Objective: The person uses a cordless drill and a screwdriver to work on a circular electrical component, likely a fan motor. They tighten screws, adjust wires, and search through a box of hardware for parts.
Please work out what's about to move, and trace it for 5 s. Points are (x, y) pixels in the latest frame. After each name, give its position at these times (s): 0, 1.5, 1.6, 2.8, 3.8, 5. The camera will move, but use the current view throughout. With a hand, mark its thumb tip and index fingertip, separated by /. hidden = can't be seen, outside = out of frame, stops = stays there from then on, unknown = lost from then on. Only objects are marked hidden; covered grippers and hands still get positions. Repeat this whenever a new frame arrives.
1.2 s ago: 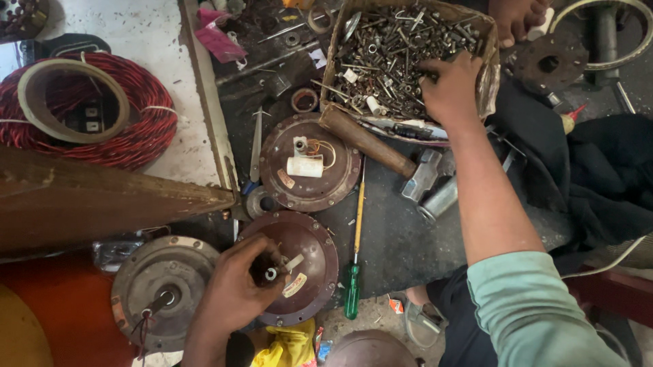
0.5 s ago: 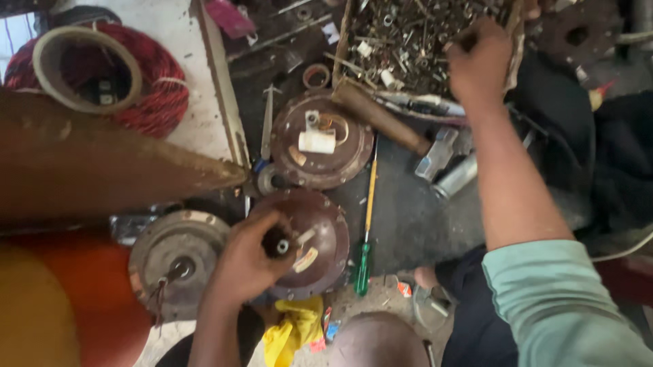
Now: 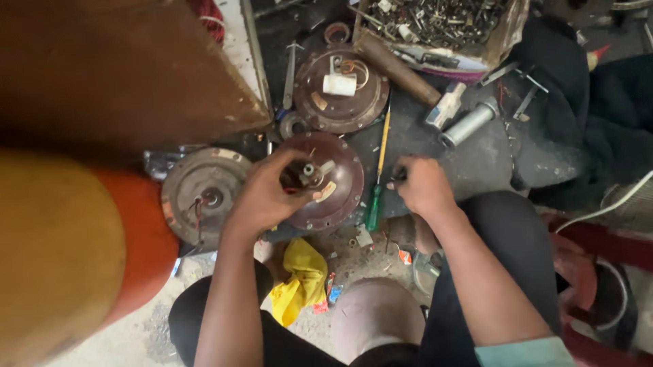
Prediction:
long screwdriver with green handle and yellow shaft sleeve: (381, 167) (387, 277) (387, 277) (385, 271) (392, 283) (393, 272)
left hand: (317, 196)/(307, 160) (314, 185)/(306, 158) stops
right hand: (392, 183)/(398, 170) (421, 336)/(416, 313) (422, 332)/(415, 312) (428, 316)/(413, 316) (422, 326)/(422, 304) (432, 317)/(425, 301)

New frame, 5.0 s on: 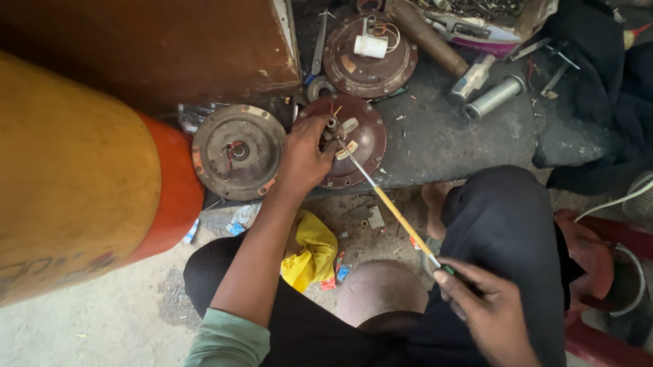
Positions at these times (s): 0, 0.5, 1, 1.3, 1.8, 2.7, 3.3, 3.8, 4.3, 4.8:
long screwdriver with green handle and yellow shaft sleeve: (410, 230) (409, 232) (409, 232) (415, 228) (413, 233) (415, 231) (412, 232) (412, 234) (466, 214) (431, 144)
left hand: (334, 143)/(330, 116) (336, 145)/(329, 117) (335, 143)/(330, 117) (334, 142)/(331, 117) (335, 141)/(331, 117) (336, 142)/(331, 116) (337, 142)/(331, 113) (334, 146)/(333, 113) (334, 148)/(339, 130) (333, 153)/(342, 137)
right hand: (445, 276)/(439, 264) (441, 276)/(435, 268) (446, 272)/(431, 268) (438, 273)/(446, 253) (445, 271)/(439, 274) (458, 280)/(466, 256) (460, 283)/(450, 267) (454, 284)/(445, 268) (474, 257)/(484, 241) (415, 192)/(429, 157)

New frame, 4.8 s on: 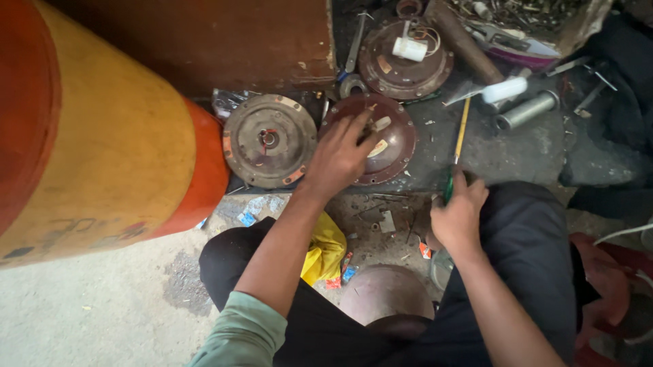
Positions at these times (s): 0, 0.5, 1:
left hand: (362, 149)/(374, 134) (360, 143)/(368, 126) (359, 142)/(363, 116)
right hand: (437, 197)/(455, 164) (387, 153)/(389, 141) (374, 139)/(378, 135)

